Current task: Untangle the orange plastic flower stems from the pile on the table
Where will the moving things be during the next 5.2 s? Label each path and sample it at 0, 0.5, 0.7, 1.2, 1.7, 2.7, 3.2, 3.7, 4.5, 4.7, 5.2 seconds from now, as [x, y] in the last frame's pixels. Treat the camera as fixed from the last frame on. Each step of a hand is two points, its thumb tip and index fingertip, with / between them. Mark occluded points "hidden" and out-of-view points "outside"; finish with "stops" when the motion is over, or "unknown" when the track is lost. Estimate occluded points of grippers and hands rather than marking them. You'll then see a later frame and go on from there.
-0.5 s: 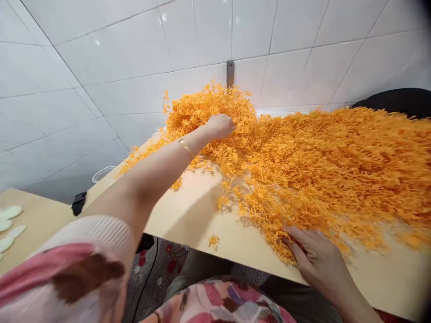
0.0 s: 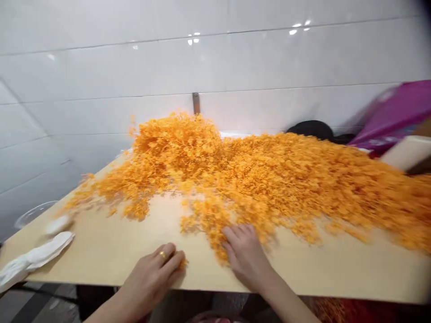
orange plastic flower stem cluster: [215, 224] [211, 237] [218, 243] [213, 241] [249, 216] hidden hidden hidden hidden hidden hidden
small orange plastic flower head: [183, 264] [197, 229] hidden hidden hidden hidden hidden hidden hidden hidden hidden
orange plastic flower stem: hidden hidden hidden hidden hidden [212, 241] [223, 219] [232, 179] [230, 144] [229, 134] [215, 185]
left hand: [174, 270]/[188, 259] [199, 242]/[202, 231] [279, 206]/[274, 184] [209, 219]/[207, 208] [172, 192]/[167, 199] [193, 249]/[195, 244] [199, 240]/[200, 237] [167, 228]/[190, 206] [160, 205]/[164, 195] [164, 203]/[163, 194] [148, 207]/[150, 208]
right hand: [226, 240]/[223, 241] [249, 260]/[239, 252] [268, 266]/[258, 253] [253, 245]/[240, 228] [276, 232]/[270, 224] [214, 230]/[206, 221] [205, 175]/[204, 178] [236, 137]/[234, 139] unknown

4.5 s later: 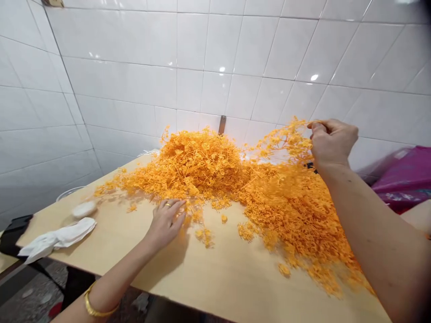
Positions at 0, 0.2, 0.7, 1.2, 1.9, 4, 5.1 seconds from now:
orange plastic flower stem: [260, 171] [262, 162] [237, 207] [239, 212] [284, 201] hidden hidden
tangled bunch of orange plastic flower stems: hidden hidden hidden hidden [170, 210] hidden [223, 162]
left hand: [184, 214]/[187, 205] [188, 213]/[186, 203] [176, 213]/[174, 215] [219, 218]/[211, 202] [206, 221]/[199, 203] unknown

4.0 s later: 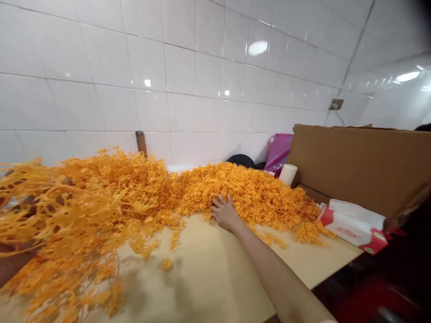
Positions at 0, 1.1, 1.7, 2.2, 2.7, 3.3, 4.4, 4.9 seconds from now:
tangled bunch of orange plastic flower stems: hidden [76, 200] [106, 236] [113, 264] [135, 285] [164, 300] [179, 294] [178, 293]
right hand: [212, 213]/[210, 211] [236, 238]/[244, 223] [149, 320]/[140, 318] [177, 240]/[160, 247] [196, 249]/[196, 247] [214, 243]/[213, 238] [212, 239]/[215, 243] [208, 245]/[210, 248]

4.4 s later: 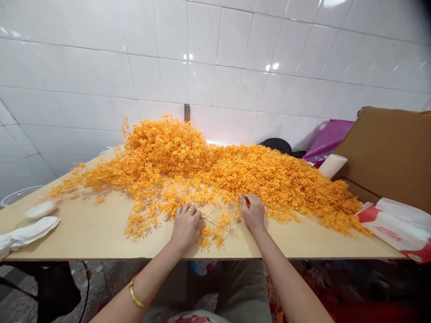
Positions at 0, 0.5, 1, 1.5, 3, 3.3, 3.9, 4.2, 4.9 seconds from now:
tangled bunch of orange plastic flower stems: [212, 223] [212, 221] [217, 224] [220, 221] [214, 212] [214, 216] [215, 212] stops
left hand: [202, 218]/[200, 223] [201, 217]/[201, 219] [230, 200]/[228, 207] [235, 198]/[233, 197] [225, 192]/[222, 197] [228, 195]/[222, 202] [226, 187]/[223, 196] [221, 184]/[220, 192] [221, 183]/[219, 192]
right hand: [240, 197]/[242, 202] [236, 201]/[237, 204] [243, 198]/[241, 201] [245, 198]/[249, 185] [222, 184]/[224, 190] [241, 172]/[244, 180] [228, 179]/[230, 186] [256, 166]/[253, 174] [247, 168]/[248, 177]

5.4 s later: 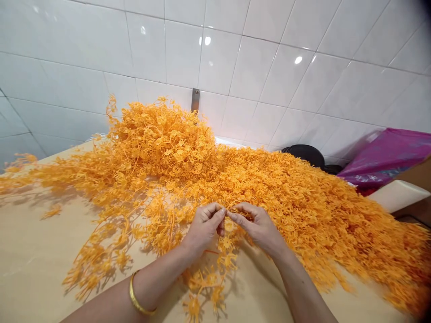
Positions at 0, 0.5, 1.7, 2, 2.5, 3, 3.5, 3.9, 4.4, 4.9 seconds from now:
tangled bunch of orange plastic flower stems: [215, 262] [205, 264] [211, 263] [207, 243] [211, 223] [211, 221] [216, 227] [212, 224] [215, 228] [210, 229]
left hand: [227, 209]/[224, 221] [224, 207]/[219, 219] [230, 212]/[234, 216] [228, 191]/[227, 196] [208, 208]/[208, 207] [205, 200]/[202, 202] [212, 211]/[211, 214] [212, 201]/[198, 206] [219, 209]/[212, 215] [211, 196]/[205, 209]
right hand: [234, 211]/[236, 216] [284, 191]/[283, 196] [260, 199]/[256, 199] [225, 213]/[226, 214] [240, 186]/[242, 185] [239, 191]/[235, 190] [249, 189]/[247, 198] [241, 191]/[238, 189] [237, 191]/[240, 203] [267, 187]/[273, 179]

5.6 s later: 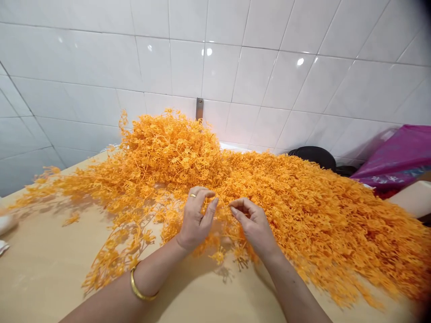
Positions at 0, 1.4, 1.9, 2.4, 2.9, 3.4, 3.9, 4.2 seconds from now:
tangled bunch of orange plastic flower stems: [222, 229] [227, 247] [233, 254] [226, 239] [228, 233] [230, 231] [225, 237] [224, 236]
left hand: [216, 201]/[218, 200] [236, 230]/[222, 241] [238, 235]/[221, 242] [225, 206]/[225, 217] [207, 195]/[208, 200] [209, 194]/[210, 194] [222, 211]/[221, 193] [215, 207]/[205, 180]
right hand: [232, 208]/[230, 210] [238, 203]/[241, 208] [250, 197]/[254, 200] [241, 200]/[235, 197] [244, 198]/[242, 200] [251, 195]/[249, 198] [236, 202]/[234, 199] [234, 209]/[240, 214]

